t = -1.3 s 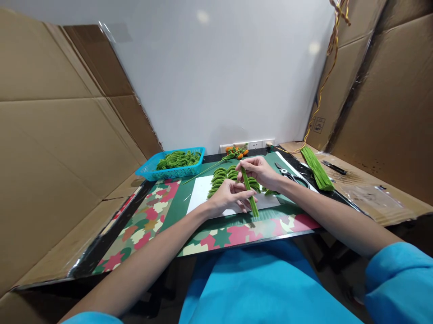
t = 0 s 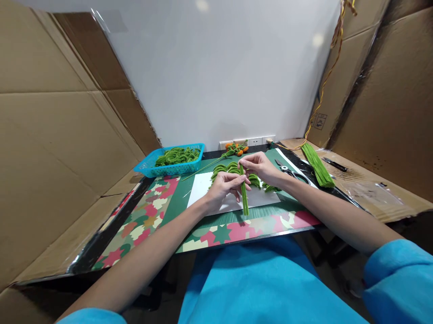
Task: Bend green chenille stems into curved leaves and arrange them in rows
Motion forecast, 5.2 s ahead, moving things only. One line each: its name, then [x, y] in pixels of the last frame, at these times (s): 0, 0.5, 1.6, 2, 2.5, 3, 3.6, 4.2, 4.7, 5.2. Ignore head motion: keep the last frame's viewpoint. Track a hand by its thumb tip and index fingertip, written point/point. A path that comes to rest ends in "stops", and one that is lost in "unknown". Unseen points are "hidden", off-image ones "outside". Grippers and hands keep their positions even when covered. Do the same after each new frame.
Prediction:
black and white scissors: [287, 171] [287, 171] [283, 151] [258, 138] [239, 152] [240, 154] [235, 158] stops
green chenille stem bunch: [244, 190] [239, 187] [236, 185] [230, 181] [216, 172] [220, 173] [220, 175] [217, 175] [216, 179] [219, 178]
left hand: [249, 177]/[250, 185] [249, 173]/[252, 172] [239, 168]/[238, 173] [232, 166]/[229, 167] [219, 157]/[214, 159] [221, 160]/[218, 162] [220, 157]/[217, 162] [219, 154]/[222, 163] [222, 154]/[220, 166] [223, 156]/[221, 167]
right hand: [240, 162]/[242, 171] [263, 153]/[269, 161] [288, 153]/[285, 147] [267, 144]/[267, 128] [254, 160]/[245, 141] [252, 163]/[244, 146] [249, 166]/[242, 149] [249, 167]/[241, 152] stops

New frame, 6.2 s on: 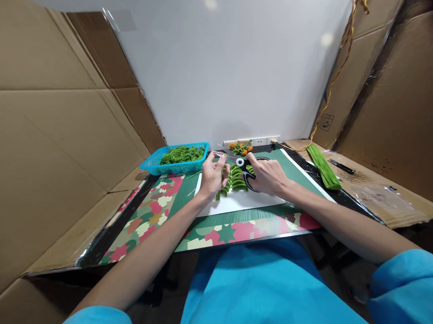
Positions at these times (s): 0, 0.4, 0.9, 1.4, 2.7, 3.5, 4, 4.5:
green chenille stem bunch: [221, 180] [222, 180] [225, 180] [228, 184] [228, 186] [228, 187] [229, 187] [229, 190]
left hand: [228, 154]/[225, 159] [229, 153]/[227, 163] [231, 155]/[230, 170] [236, 157]/[236, 174] [237, 157]/[229, 160] [237, 158]/[232, 161] [239, 159]/[233, 164] [241, 160]/[235, 168]
right hand: [246, 174]/[246, 158] [246, 173]/[246, 160] [247, 174]/[247, 162] [248, 175]/[247, 163] [249, 175]/[248, 162] [251, 176]/[248, 163] [252, 177]/[249, 163] [256, 178]/[251, 165]

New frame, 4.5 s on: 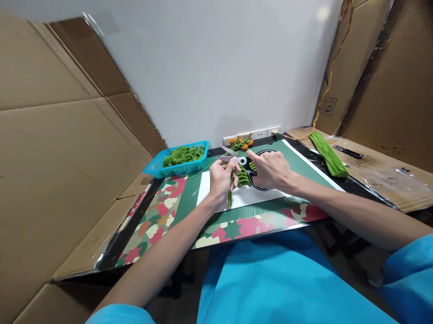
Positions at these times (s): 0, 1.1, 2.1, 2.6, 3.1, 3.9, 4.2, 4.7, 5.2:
black and white scissors: [245, 163] [287, 124] [283, 149] [285, 151] [278, 146] [282, 143] stops
green chenille stem bunch: [231, 187] [274, 188] hidden [255, 189] [255, 189] [239, 180] [245, 171] [251, 159] [254, 149]
left hand: [240, 156]/[235, 165] [276, 185]/[276, 199] unknown
right hand: [258, 172]/[251, 159] [283, 135]/[289, 130] [291, 151]/[286, 145] [291, 154]/[288, 151] [282, 148]/[281, 148] [249, 168]/[252, 170] [249, 166]/[252, 171] [250, 146]/[258, 156] [250, 145]/[249, 147]

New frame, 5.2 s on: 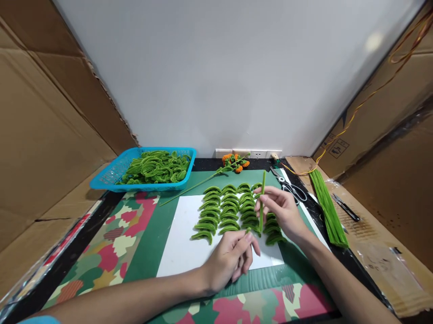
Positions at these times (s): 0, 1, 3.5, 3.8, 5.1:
green chenille stem bunch: [262, 203] [263, 202] [264, 239] [258, 243] [260, 253]
left hand: [254, 230]/[257, 254] [256, 224]/[248, 230] [267, 257]/[259, 264] [265, 255]/[260, 261] [266, 251]/[271, 269]

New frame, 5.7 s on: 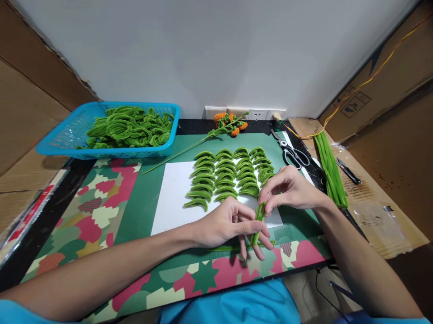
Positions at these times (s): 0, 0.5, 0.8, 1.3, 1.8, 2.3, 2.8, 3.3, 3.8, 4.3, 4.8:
black and white scissors: [290, 150] [290, 150] [290, 150] [290, 150] [284, 148] [283, 149] [289, 140] [269, 157] [270, 157] [267, 159] [258, 164]
green chenille stem bunch: [258, 224] [257, 231] [259, 229] [256, 233] [255, 221] [253, 222] [235, 178] [223, 156] [226, 160] [226, 163] [235, 173]
left hand: [268, 228]/[267, 241] [270, 236]/[264, 250] [270, 236]/[266, 250] [267, 242]/[260, 253] [262, 218]/[261, 221] [263, 218]/[258, 217] [240, 165]/[240, 175] [228, 145]/[226, 155] [232, 148]/[227, 157] [232, 150]/[229, 160] [242, 163]/[236, 169]
right hand: [264, 214]/[261, 206] [263, 217]/[266, 214] [266, 215]/[265, 211] [259, 217]/[262, 221] [276, 158]/[275, 152] [292, 157]/[291, 146] [285, 153]/[295, 125] [269, 166]/[270, 139] [269, 166]/[272, 140] [268, 168]/[269, 142] [266, 175]/[262, 146]

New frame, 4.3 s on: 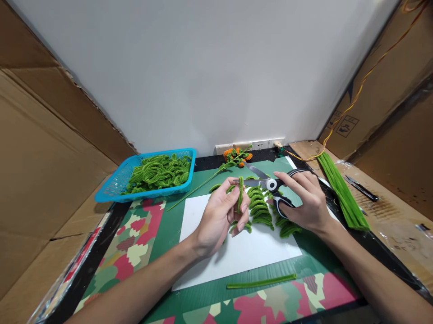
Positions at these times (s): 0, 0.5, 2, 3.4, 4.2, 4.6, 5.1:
black and white scissors: [275, 187] [267, 193] [262, 200] [262, 203] [262, 200] [277, 179] [300, 168]
green chenille stem bunch: [239, 195] [248, 202] [245, 210] [247, 210] [248, 208] [244, 203] [259, 215]
left hand: [243, 184]/[242, 192] [252, 194]/[249, 199] [255, 196]/[246, 198] [255, 198]/[251, 202] [257, 196]/[251, 200] [253, 192]/[253, 197] [260, 201]/[265, 219]
right hand: [278, 193]/[273, 172] [277, 200]/[268, 177] [275, 203]/[265, 187] [274, 208]/[263, 192] [273, 205]/[264, 189] [285, 187]/[279, 167] [303, 178]/[301, 165]

